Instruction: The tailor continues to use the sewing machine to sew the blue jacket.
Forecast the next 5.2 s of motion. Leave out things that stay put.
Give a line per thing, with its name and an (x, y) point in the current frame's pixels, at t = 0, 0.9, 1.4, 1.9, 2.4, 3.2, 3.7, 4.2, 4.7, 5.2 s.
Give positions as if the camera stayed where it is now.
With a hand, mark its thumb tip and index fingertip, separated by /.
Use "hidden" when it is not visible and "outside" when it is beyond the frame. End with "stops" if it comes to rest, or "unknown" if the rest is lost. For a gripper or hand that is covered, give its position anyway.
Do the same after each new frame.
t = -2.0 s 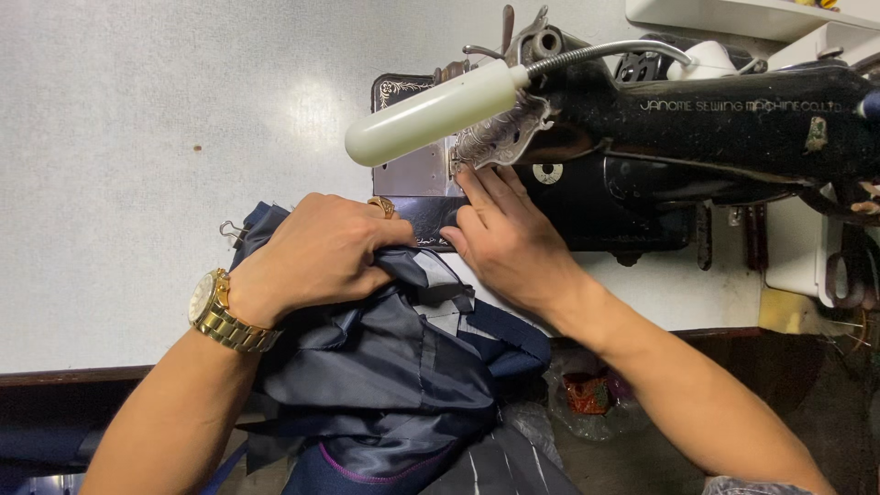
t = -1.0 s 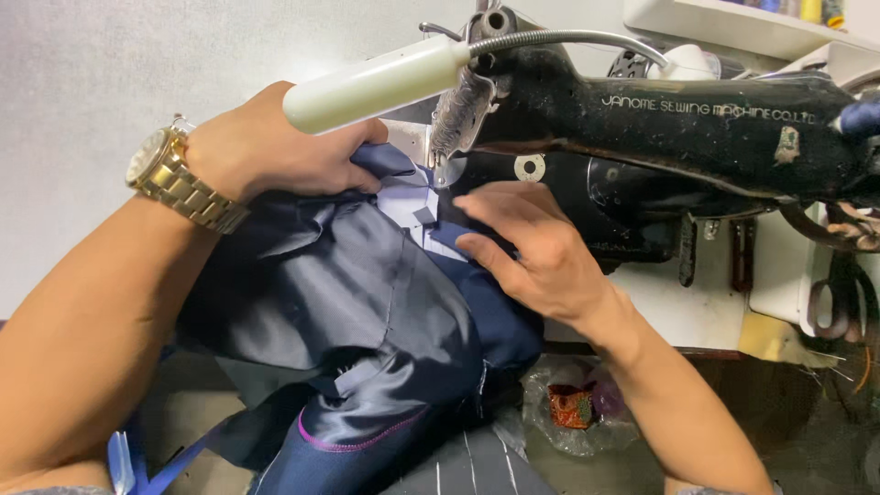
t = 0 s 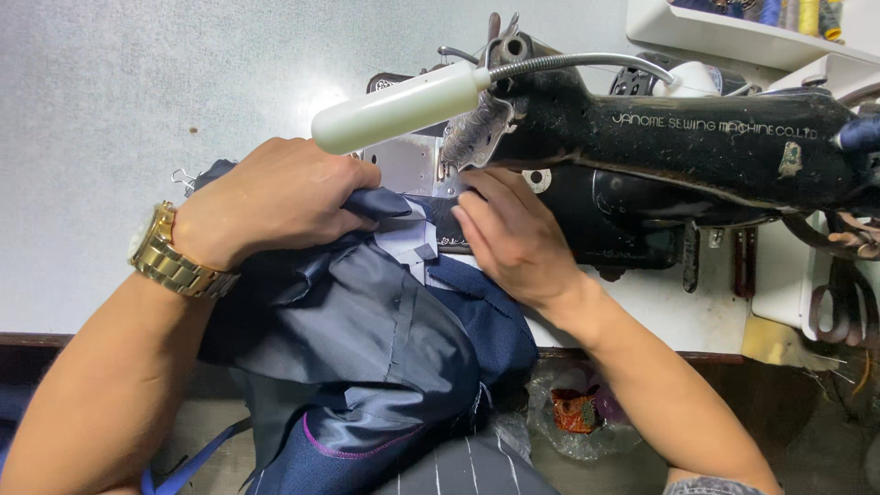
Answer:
navy blue jacket with satin lining: (371, 316) (361, 307) (368, 303) (374, 273) (379, 261) (368, 244) (365, 198) (347, 194) stops
left hand: (365, 234)/(343, 210) (379, 207)/(363, 162) (410, 238)/(431, 216) (424, 199)/(447, 167) (328, 177)/(286, 135) (411, 232)/(435, 199) (421, 231)/(417, 196) (402, 204)/(408, 198) (405, 205)/(412, 196) (417, 208)/(431, 188)
right hand: (459, 215)/(468, 207) (427, 293)/(421, 278) (440, 277)/(427, 268) (443, 255)/(432, 249) (447, 248)/(436, 247) (446, 252)/(443, 247) (446, 242)/(447, 230) (450, 248)/(434, 230) (443, 243)/(437, 223) (439, 245)/(437, 224)

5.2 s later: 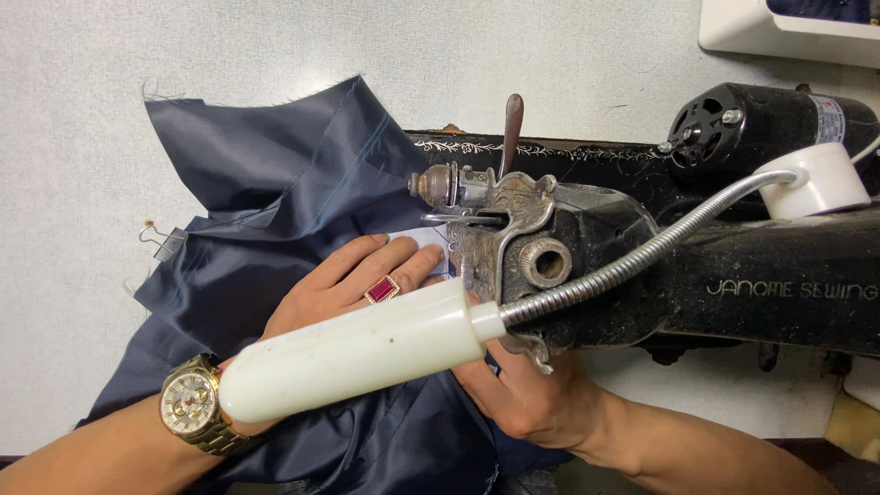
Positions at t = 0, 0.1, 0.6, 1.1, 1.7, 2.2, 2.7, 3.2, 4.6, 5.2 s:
navy blue jacket with satin lining: (330, 302) (331, 304) (345, 358) (334, 407) (349, 342) (350, 323) (355, 332) (362, 337) (366, 340) (373, 330)
left hand: (422, 313)/(440, 280) (426, 310)/(442, 274) (420, 314)/(430, 250) (433, 368)/(448, 344) (419, 321)/(421, 312) (402, 256)/(386, 274) (403, 245)/(408, 272) (378, 224)/(451, 266) (384, 224)/(440, 265) (368, 209)/(455, 251)
right hand: (450, 368)/(448, 332) (448, 361)/(446, 326) (448, 359)/(462, 345) (451, 410)/(443, 381) (471, 372)/(458, 355) (469, 383)/(465, 355) (476, 361)/(468, 340) (472, 331)/(466, 318) (543, 255)/(523, 210) (479, 336)/(478, 312)

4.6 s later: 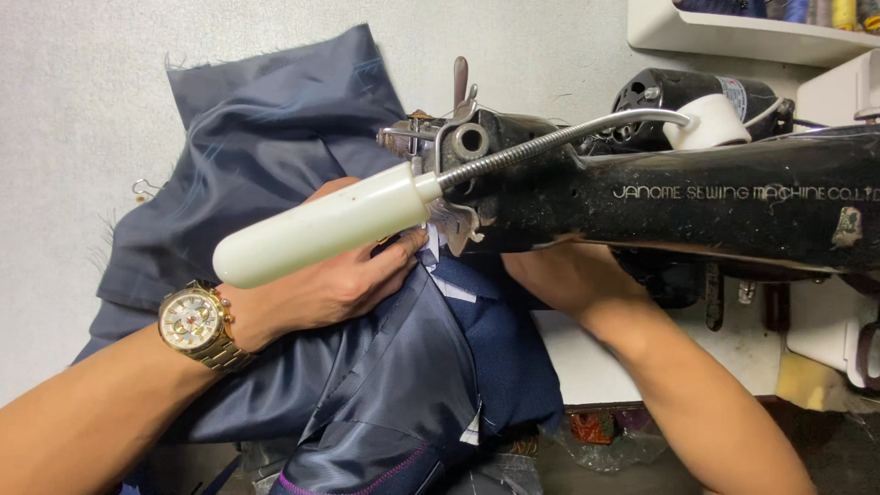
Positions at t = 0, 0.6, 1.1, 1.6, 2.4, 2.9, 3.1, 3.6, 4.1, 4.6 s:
navy blue jacket with satin lining: (344, 296) (349, 284) (323, 300) (324, 302) (329, 305) (332, 301) (328, 304) (330, 303) (330, 309) (333, 313)
left hand: (359, 189)/(410, 226) (344, 179)/(425, 218) (343, 176)/(416, 223) (343, 191)/(415, 222) (340, 171)/(417, 214) (394, 268)/(416, 231) (402, 267)/(417, 229) (409, 259)/(419, 231) (407, 260)/(418, 233) (410, 267)/(421, 240)
right hand: (505, 223)/(485, 181) (446, 284)/(444, 260) unknown

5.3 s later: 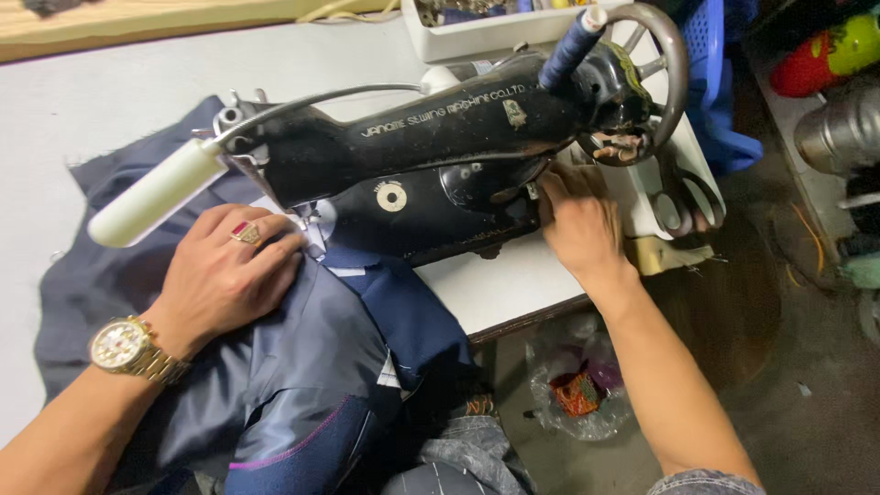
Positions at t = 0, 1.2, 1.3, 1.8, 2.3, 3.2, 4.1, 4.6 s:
navy blue jacket with satin lining: (261, 323) (216, 358) (218, 348) (222, 292) (222, 302) (230, 297) (229, 303) (223, 295)
white cardboard strip: hidden (278, 346) (285, 324) (287, 288) (291, 290) (270, 294) (275, 295) (278, 302)
left hand: (300, 257)/(303, 247) (300, 317)/(289, 286) (290, 292)/(296, 261) (286, 264)/(291, 246) (228, 235)/(277, 237) (273, 264)/(292, 242) (229, 229)/(286, 231) (230, 231)/(289, 236)
right hand: (549, 204)/(543, 187) (366, 331)/(366, 321) (322, 336)/(318, 312) (374, 246)/(369, 234) (415, 349)/(414, 316) (328, 265)/(334, 251) (315, 262)/(329, 242) (306, 304)/(323, 289)

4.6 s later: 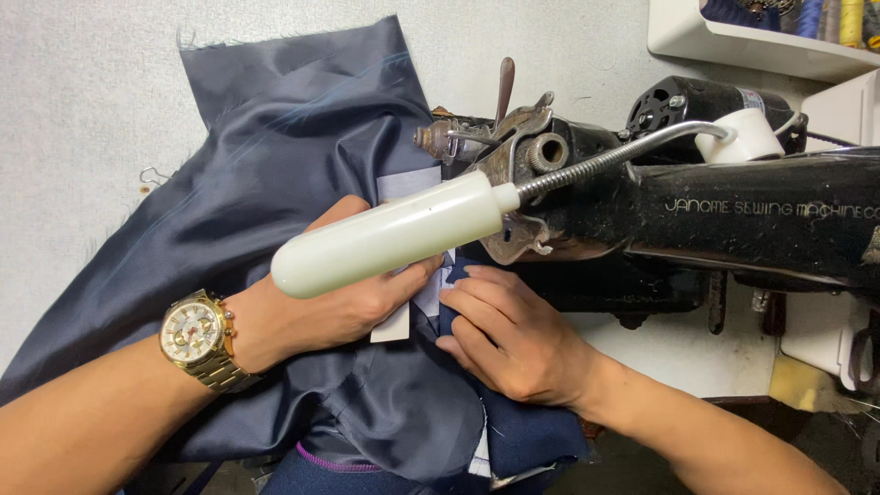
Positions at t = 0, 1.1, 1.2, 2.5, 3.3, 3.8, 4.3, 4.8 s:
navy blue jacket with satin lining: (337, 296) (340, 279) (341, 279) (352, 277) (352, 277) (352, 279) (347, 285) (341, 297)
white cardboard strip: (392, 316) (413, 319) (416, 316) (436, 289) (431, 291) stops
left hand: (360, 208)/(424, 235) (410, 285)/(437, 251) (402, 276)/(442, 248) (417, 282)/(443, 251) (398, 288)/(430, 263) (425, 337)/(430, 260) (432, 330)/(431, 264) (425, 322)/(443, 259)
right hand: (438, 348)/(460, 331) (448, 335)/(477, 323) (448, 335)/(480, 324) (455, 333)/(480, 323) (456, 334)/(483, 325) (453, 335)/(480, 324) (556, 98)/(485, 165) (517, 268)/(521, 233)

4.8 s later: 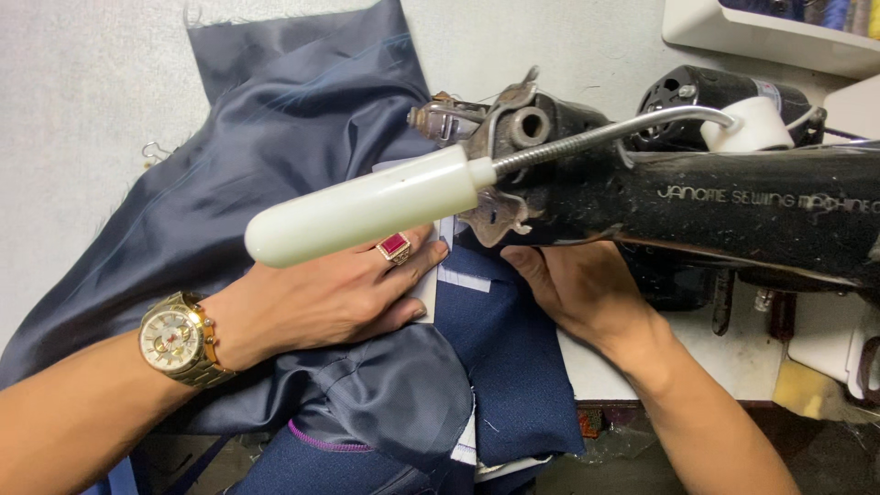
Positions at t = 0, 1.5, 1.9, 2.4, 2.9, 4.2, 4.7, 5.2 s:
navy blue jacket with satin lining: (337, 282) (333, 277) (328, 275) (336, 267) (340, 277) (318, 277) (312, 274) (299, 283)
left hand: (420, 311)/(440, 248) (420, 315)/(441, 255) (424, 298)/(443, 244) (423, 291)/(445, 236) (424, 294)/(449, 244) (419, 297)/(441, 240) (423, 297)/(443, 243) (416, 305)/(431, 253)
right hand: (516, 261)/(522, 226) (794, 321)/(707, 303) (814, 416)/(732, 371) unknown

